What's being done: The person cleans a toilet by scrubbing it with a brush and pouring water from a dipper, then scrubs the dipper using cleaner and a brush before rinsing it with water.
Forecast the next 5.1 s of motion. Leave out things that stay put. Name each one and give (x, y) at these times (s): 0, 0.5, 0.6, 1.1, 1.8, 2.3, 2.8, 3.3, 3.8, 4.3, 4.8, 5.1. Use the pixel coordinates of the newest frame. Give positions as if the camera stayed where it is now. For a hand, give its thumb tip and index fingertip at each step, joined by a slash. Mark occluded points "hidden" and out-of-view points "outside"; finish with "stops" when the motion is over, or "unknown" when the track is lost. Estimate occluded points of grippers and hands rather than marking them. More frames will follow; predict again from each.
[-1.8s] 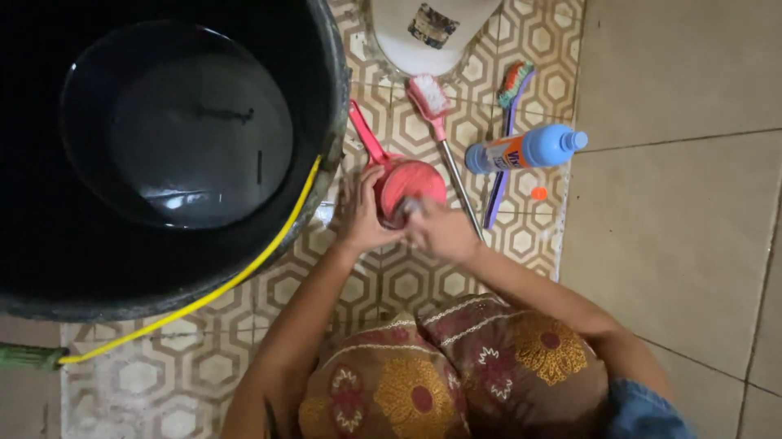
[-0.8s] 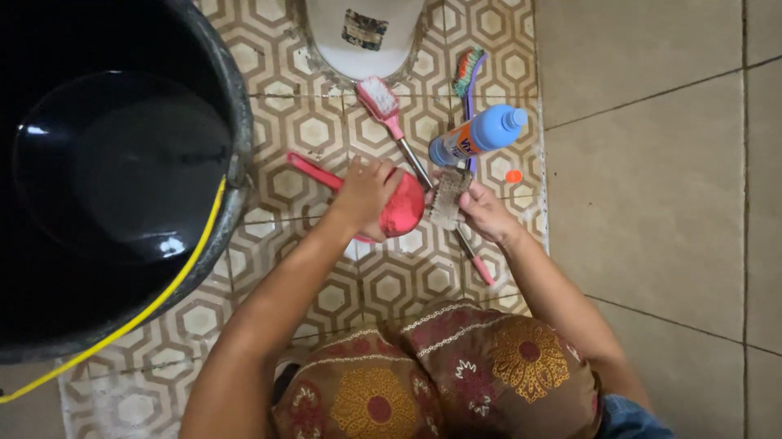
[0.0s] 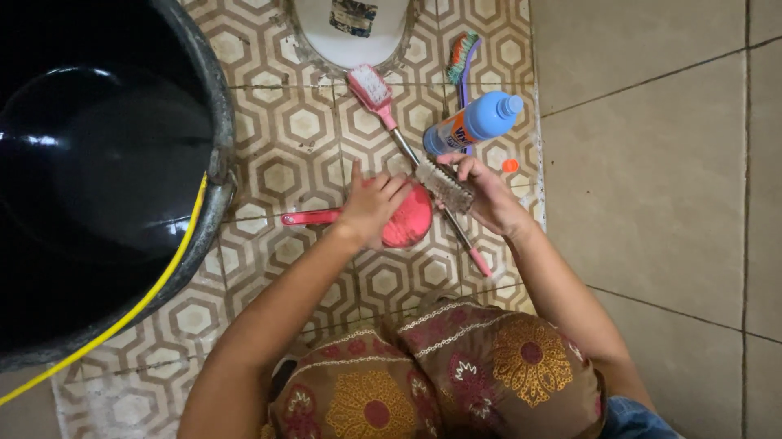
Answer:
pink plastic water dipper: (395, 215) (390, 211) (384, 202) (364, 183) (363, 192) (364, 188) (365, 187) (364, 187) (363, 190) (363, 187) (366, 191) (367, 192)
small dark hand scrub brush: (445, 185) (451, 183) (445, 182) (390, 200) (404, 189) (389, 185) (363, 190) (346, 188) (360, 206) (381, 186) (391, 181) (390, 181)
left hand: (373, 251)/(406, 183) (382, 250)/(407, 178) (382, 241)/(394, 163) (375, 223)/(373, 145) (379, 224)/(373, 147) (382, 224)/(362, 150) (383, 222)/(341, 153) (383, 226)/(340, 160) (380, 223)/(338, 164) (383, 228)/(339, 163) (385, 223)/(341, 163) (388, 233)/(361, 153)
right hand: (471, 186)/(458, 176) (451, 192)/(447, 163) (445, 196)/(443, 167) (394, 215)/(396, 195) (399, 211)/(405, 190) (389, 203)/(393, 187) (372, 196)/(374, 174) (354, 195)/(356, 175) (374, 214)/(368, 186) (383, 214)/(385, 195) (385, 212)/(387, 189) (389, 202)/(394, 180)

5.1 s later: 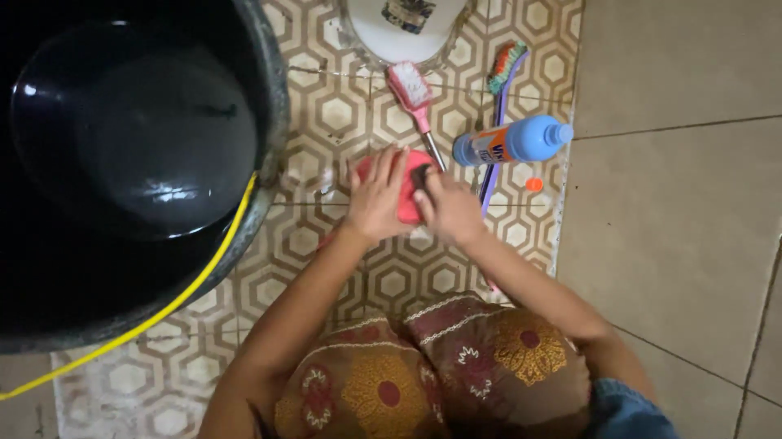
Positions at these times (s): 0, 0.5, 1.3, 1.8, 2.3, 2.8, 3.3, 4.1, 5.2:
pink plastic water dipper: (397, 187) (400, 186) (405, 188) (409, 188) (407, 186) (405, 187) (408, 187) (404, 186) (416, 190)
small dark hand scrub brush: (422, 179) (448, 178) (444, 195) (421, 240) (449, 184) (443, 187) (429, 225) (437, 166) (428, 149)
left hand: (412, 229)/(397, 147) (407, 227)/(401, 148) (412, 222)/(405, 150) (416, 227)/(404, 155) (410, 225)/(404, 152) (413, 221)/(404, 152) (417, 219)/(407, 149) (419, 221)/(398, 151) (400, 226)/(382, 166)
right hand: (418, 200)/(426, 178) (437, 189)/(447, 167) (432, 207)/(439, 184) (420, 237)/(418, 227) (442, 209)/(448, 181) (436, 207)/(440, 182) (426, 226)/(428, 204) (422, 201)/(422, 181) (419, 177)/(422, 156)

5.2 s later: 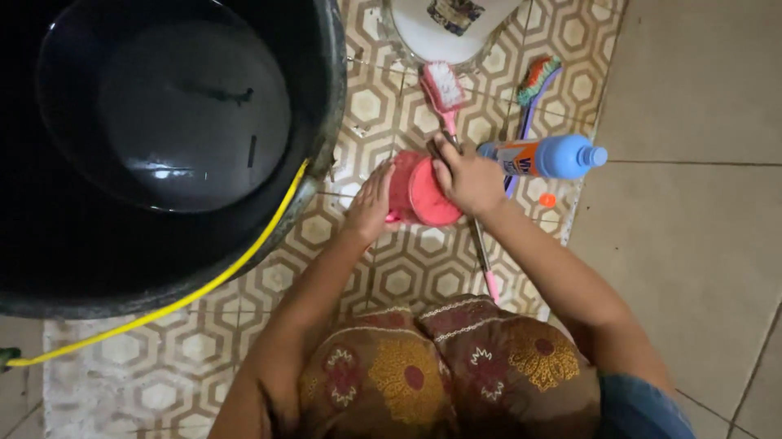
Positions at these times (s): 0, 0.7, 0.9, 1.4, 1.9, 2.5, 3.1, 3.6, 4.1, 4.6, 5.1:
pink plastic water dipper: (420, 189) (425, 183) (425, 183) (419, 168) (405, 168) (397, 184) (392, 183) (386, 178) (372, 176) (383, 191) (386, 195)
small dark hand scrub brush: (439, 150) (433, 204) (479, 196) (445, 230) (445, 230) (445, 230) (445, 230) (445, 230) (440, 223) (413, 169) (399, 162)
blue cleaner bottle: (542, 157) (542, 157) (542, 157) (542, 157) (520, 184) (497, 231) (520, 165) (521, 153) stops
left hand: (401, 223)/(389, 162) (403, 218)/(388, 159) (403, 219)/(387, 160) (405, 209)/(378, 173) (399, 204)/(388, 189) (387, 217)/(376, 187) (383, 220)/(366, 190) (387, 219)/(374, 186) (387, 222)/(353, 176) (380, 222)/(346, 192) (381, 222)/(350, 198)
right hand: (426, 177)/(431, 156) (441, 217)/(444, 204) (470, 217)/(476, 199) (497, 168)/(539, 154) (492, 195)/(512, 160) (474, 242)/(490, 202) (497, 178)/(515, 150) (496, 174)/(524, 165) (430, 230)/(443, 206) (429, 158)/(427, 164) (397, 154)/(407, 142)

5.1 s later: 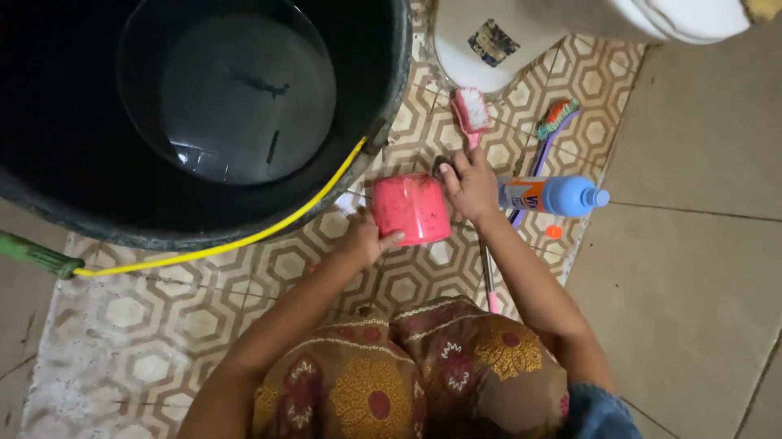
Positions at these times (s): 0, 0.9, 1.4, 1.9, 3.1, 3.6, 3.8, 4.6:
small dark hand scrub brush: (444, 171) (426, 175) (422, 178) (423, 179) (419, 189) (425, 201) (408, 237) (455, 195)
left hand: (402, 233)/(375, 207) (405, 235)/(372, 207) (404, 240)/(376, 212) (406, 236)/(381, 209) (410, 239)/(394, 213) (406, 246)/(398, 207) (407, 242)/(398, 205) (402, 237)/(391, 208)
right hand: (432, 170)/(442, 161) (421, 181)/(433, 161) (421, 190)/(419, 164) (415, 187)/(411, 167) (412, 199)/(413, 180) (418, 215)/(414, 188) (419, 230)/(412, 202) (437, 210)/(434, 184)

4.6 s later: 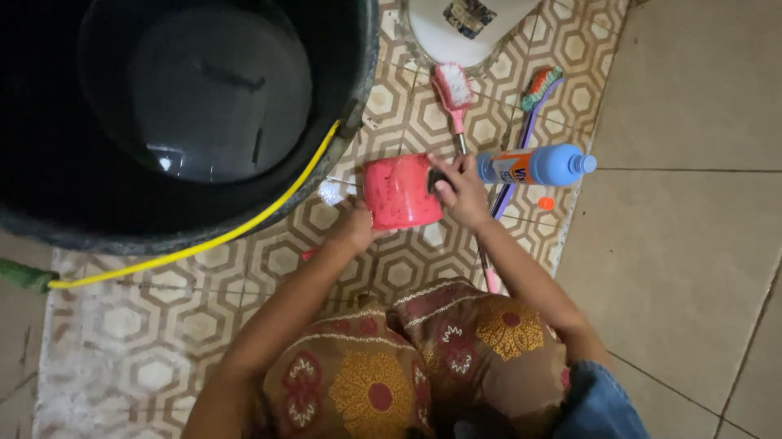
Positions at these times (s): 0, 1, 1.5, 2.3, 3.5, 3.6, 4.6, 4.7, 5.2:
pink plastic water dipper: (401, 193) (405, 188) (407, 194) (382, 150) (395, 155) (397, 146) (395, 160) (395, 154) (398, 166)
small dark hand scrub brush: (439, 182) (423, 151) (409, 170) (425, 146) (429, 131) (402, 179) (416, 153) (421, 150) (406, 171)
left hand: (392, 226)/(379, 198) (380, 218)/(380, 217) (379, 218)/(379, 218) (367, 190)/(369, 181) (403, 154)/(390, 165) (402, 150)/(393, 160) (401, 139)/(391, 136) (398, 134)/(388, 137) (401, 144)/(390, 138)
right hand: (424, 197)/(420, 171) (407, 160)/(407, 133) (407, 169)/(411, 151) (425, 147)/(429, 129) (425, 135)/(433, 129) (411, 160)/(423, 154) (413, 149)/(430, 139) (410, 157)/(427, 144) (405, 163)/(424, 156)

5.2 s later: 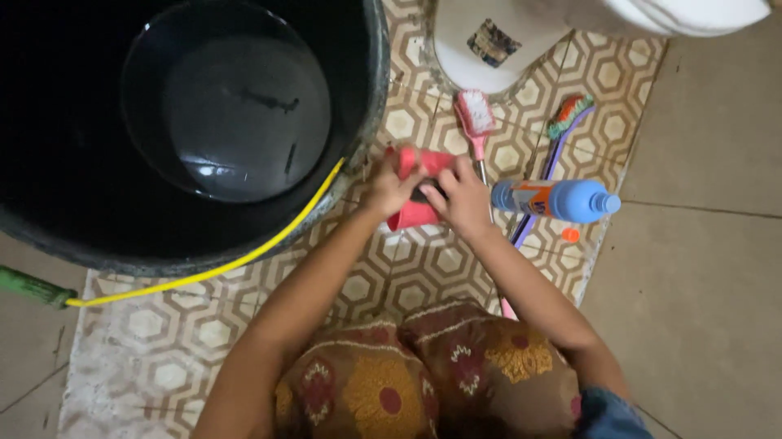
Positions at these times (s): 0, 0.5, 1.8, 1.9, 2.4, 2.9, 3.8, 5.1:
pink plastic water dipper: (418, 187) (407, 168) (418, 173) (419, 171) (425, 184) (431, 185) (436, 183) (422, 188)
small dark hand scrub brush: (426, 193) (447, 197) (449, 194) (428, 195) (429, 153) (435, 177) (466, 180) (463, 181)
left hand: (422, 165)/(412, 160) (390, 184)/(401, 171) (397, 186)/(417, 151) (401, 177)/(412, 139) (413, 184)/(405, 151) (421, 183)/(411, 149) (413, 182)/(415, 149) (413, 232)/(414, 202)
right hand: (426, 185)/(445, 178) (454, 189)/(462, 188) (444, 190)/(452, 187) (442, 186)/(451, 179) (437, 156)/(448, 154) (444, 171)/(456, 170) (468, 186)/(477, 186) (466, 183)/(473, 174)

